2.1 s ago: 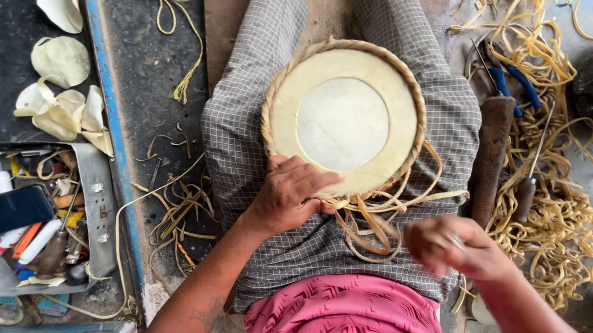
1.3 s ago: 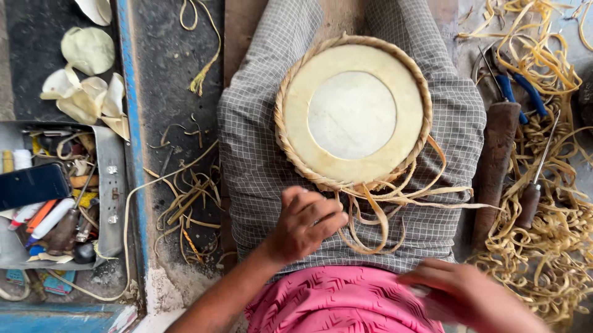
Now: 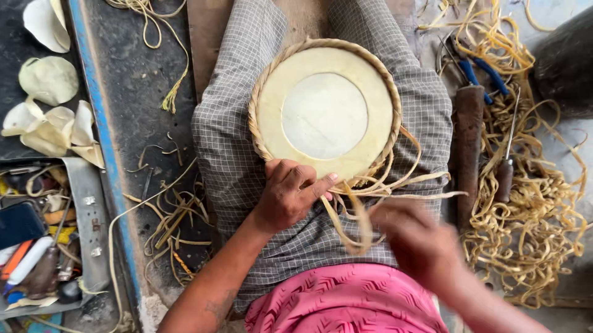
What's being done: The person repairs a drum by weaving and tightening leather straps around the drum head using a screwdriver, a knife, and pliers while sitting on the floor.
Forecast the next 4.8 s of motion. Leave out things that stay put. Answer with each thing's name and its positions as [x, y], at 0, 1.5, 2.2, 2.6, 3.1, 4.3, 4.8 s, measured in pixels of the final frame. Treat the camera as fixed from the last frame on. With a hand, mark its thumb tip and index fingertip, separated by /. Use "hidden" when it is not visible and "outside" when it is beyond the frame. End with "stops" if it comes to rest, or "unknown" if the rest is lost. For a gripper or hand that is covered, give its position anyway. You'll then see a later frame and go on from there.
small metal drum with cream hide head: [324, 116] [320, 111] [323, 112] [320, 110] [320, 107] [353, 76] [352, 69]
long screwdriver with brown wooden handle: [508, 157] [508, 157] [508, 157] [508, 157] [508, 157] [435, 194] [402, 164]
small grey cloth rag: hidden hidden [515, 213] hidden hidden hidden [480, 239]
tan leather lacing straps: [361, 208] [374, 193] [375, 189] [382, 199] [376, 211] [350, 118] [340, 111]
left hand: [332, 198]/[338, 179] [334, 193]/[336, 179] [335, 198]/[339, 168] [342, 197]/[330, 153] [369, 185]/[352, 172] [324, 50]/[326, 30] [318, 36]/[317, 20]
right hand: [378, 227]/[368, 205] [385, 197]/[380, 187] [454, 221]/[453, 237] [520, 201]/[524, 210] [482, 246]/[457, 262] [448, 225]/[450, 194] [400, 197]/[412, 166]

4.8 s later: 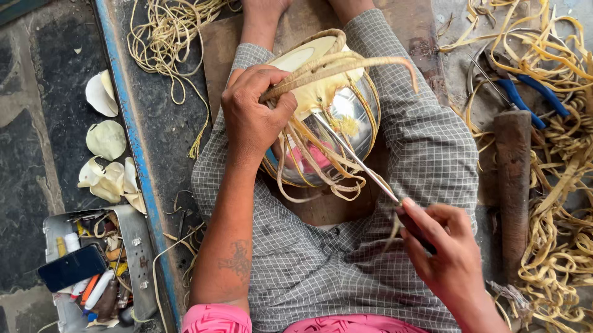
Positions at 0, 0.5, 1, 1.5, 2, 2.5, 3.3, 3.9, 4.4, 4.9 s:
small metal drum with cream hide head: [318, 116] [316, 103] [321, 103] [316, 104] [304, 117] [300, 124] [300, 141] stops
long screwdriver with brown wooden handle: [394, 200] [357, 174] [340, 170] stops
tan leather lacing straps: [320, 153] [312, 137] [309, 133] [306, 139] [302, 145] [335, 137] [365, 225] [393, 219] [355, 197] [387, 238]
left hand: [288, 89]/[283, 76] [287, 89]/[280, 75] [283, 102]/[274, 89] [289, 104]/[281, 90] [296, 96]/[290, 89] [326, 130]/[319, 110] [345, 151]/[358, 166] [331, 128]/[354, 144] [342, 200]/[331, 205] [369, 227]/[362, 222]
right hand: [404, 235]/[408, 202] [366, 208]/[369, 176] [359, 140]/[356, 96] outside [351, 142]/[359, 103] [332, 175]/[341, 135] [407, 223]/[385, 222] [470, 275]/[463, 271] [383, 214]/[390, 205] [428, 262]/[411, 247]

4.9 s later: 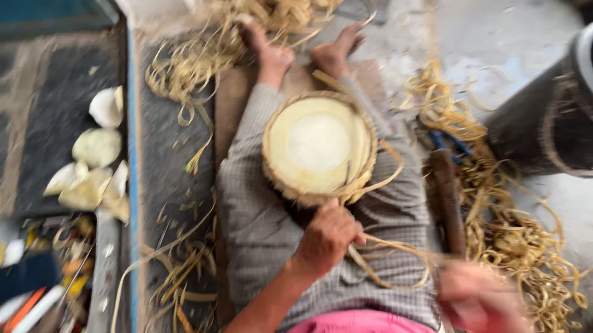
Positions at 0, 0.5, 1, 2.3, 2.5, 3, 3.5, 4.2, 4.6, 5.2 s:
small metal drum with cream hide head: [320, 150] [320, 150] [320, 150] [320, 150] [320, 150] [321, 142] [335, 167] [339, 163] [337, 162] [337, 158]
long screwdriver with brown wooden handle: [344, 190] [344, 190] [344, 190] [344, 190] [344, 190] [344, 190] [361, 204] [382, 230] [377, 255] [365, 237]
tan leather lacing straps: [380, 250] [386, 230] [382, 225] [345, 222] [345, 228] [347, 227] [333, 208] [324, 202] stops
left hand: [367, 237]/[361, 234] [378, 222]/[372, 227] [366, 222]/[370, 203] [340, 190]/[332, 181] [330, 207]/[325, 205] [342, 183]/[333, 179] [317, 165]/[307, 155] [314, 161]/[307, 152] [315, 160]/[312, 143] [316, 156]/[313, 140]
right hand: [413, 269]/[398, 260] [413, 233]/[407, 222] [398, 214]/[402, 214] [357, 174]/[355, 172] [361, 170]/[359, 171] [369, 209]/[369, 198] [367, 240]/[362, 210] [401, 272]/[381, 243] [382, 292]/[383, 257] [364, 272]/[369, 240]

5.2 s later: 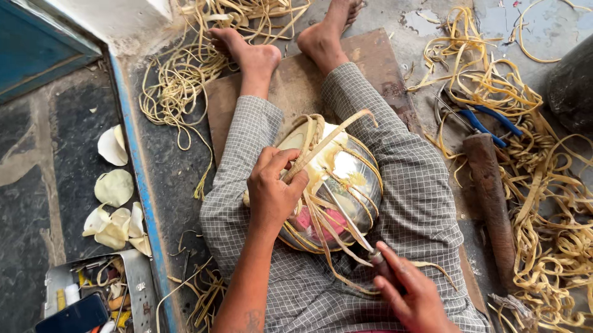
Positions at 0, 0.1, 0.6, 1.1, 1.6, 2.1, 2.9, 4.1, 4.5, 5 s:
small metal drum with cream hide head: [318, 185] [318, 185] [317, 171] [313, 169] [315, 168] [311, 168] [319, 174] [312, 178] [307, 178] [307, 176]
long screwdriver with brown wooden handle: [372, 252] [378, 249] [355, 246] [354, 219] [352, 228] [347, 219] [346, 212] hidden [358, 254] [358, 254]
tan leather lacing straps: [320, 220] [318, 220] [314, 201] [313, 198] [313, 199] [313, 200] [316, 204] [319, 212] [330, 219] [328, 220]
left hand: [303, 171]/[296, 153] [302, 172]/[297, 154] [299, 155]/[292, 138] [292, 145]/[285, 132] [296, 146]/[292, 132] [294, 145]/[287, 134] [312, 149]/[293, 143] [301, 190]/[285, 164] [301, 193]/[282, 168] [300, 187]/[290, 175]
right hand: [378, 282]/[382, 246] [384, 279]/[387, 243] [365, 272]/[364, 244] [362, 250]/[363, 219] [359, 255]/[364, 224] [355, 233]/[355, 209] [361, 250]/[358, 214] [326, 230]/[331, 203] [334, 208]/[334, 182] [328, 208]/[338, 200]

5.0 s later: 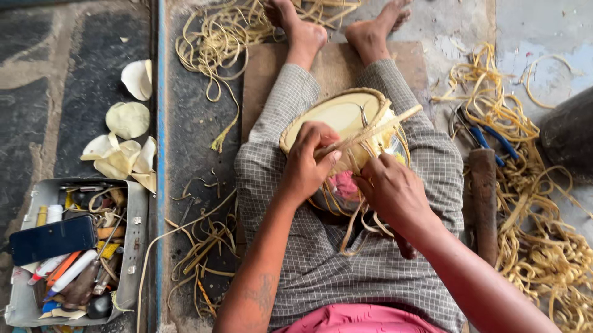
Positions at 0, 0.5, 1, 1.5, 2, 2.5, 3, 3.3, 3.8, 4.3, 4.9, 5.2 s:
long screwdriver with brown wooden handle: [394, 229] [394, 229] [394, 229] [394, 229] [394, 229] [374, 211] [373, 211] [373, 211] [373, 211] [374, 199] [376, 225] [349, 211]
tan leather lacing straps: [357, 190] [356, 210] [364, 169] [372, 191] [350, 188] [347, 178] [347, 176] [347, 177] [349, 170] [341, 162] [339, 158] [342, 156]
left hand: [339, 154]/[335, 140] [347, 163]/[346, 154] [425, 211]/[411, 213] [416, 266]/[408, 221] [362, 138]/[357, 137] [343, 121]/[339, 125] [350, 121]/[344, 125] [339, 135]/[330, 134] [352, 119]/[347, 119] [341, 89]/[326, 109] [343, 111]/[338, 101] [344, 111]/[341, 99]
right hand: [358, 180]/[369, 175] [391, 325]/[385, 314] [426, 230]/[422, 204] [463, 234]/[463, 224] [394, 214]/[402, 196] [372, 235]/[379, 217] [377, 145]/[383, 138] [364, 119]/[365, 112] [382, 185]/[401, 156] [383, 229]/[374, 200] [394, 250]/[385, 221] [366, 230]/[355, 205]

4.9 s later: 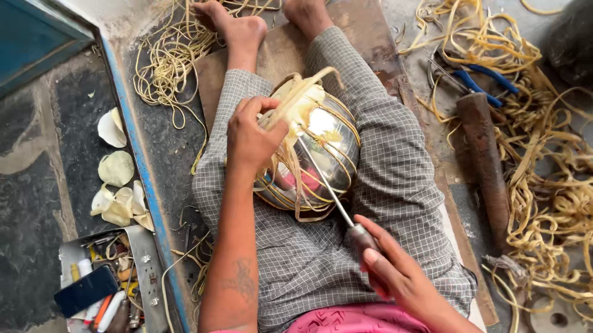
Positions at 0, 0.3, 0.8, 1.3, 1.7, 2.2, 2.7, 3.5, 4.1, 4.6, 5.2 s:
small metal drum with cream hide head: [301, 148] [303, 145] [300, 149] [299, 154] [301, 151] [313, 160] [288, 164] [291, 155] [291, 155] [286, 155] [288, 161]
long screwdriver with brown wooden handle: [351, 225] [322, 213] [336, 202] [325, 172] [321, 186] [511, 212] [460, 201] stops
small grey cloth rag: [507, 268] [507, 268] [507, 268] [507, 268] [507, 268] [498, 270] [491, 272] [382, 193] [298, 225] [360, 241] [340, 245]
tan leather lacing straps: [292, 166] [294, 164] [291, 159] [297, 173] [296, 175] [294, 178] [334, 219] [327, 226] [285, 234] [325, 219] [333, 220]
left hand: [281, 116]/[274, 106] [283, 116]/[276, 104] [281, 112]/[276, 97] [292, 125]/[279, 116] [277, 107]/[274, 110] [298, 139]/[289, 137] [312, 210]/[304, 213] [307, 253]/[294, 235] [273, 255]/[269, 254] [311, 230]/[294, 209] [301, 224]/[299, 219]
right hand: [367, 254]/[359, 219] [332, 239]/[324, 210] [339, 234]/[343, 200] [327, 195]/[331, 161] [330, 223]/[336, 185] [500, 243]/[519, 217] [499, 275]/[507, 270] [389, 186]/[384, 180] [314, 228]/[296, 215] [362, 247]/[344, 243] [354, 221]/[349, 212]

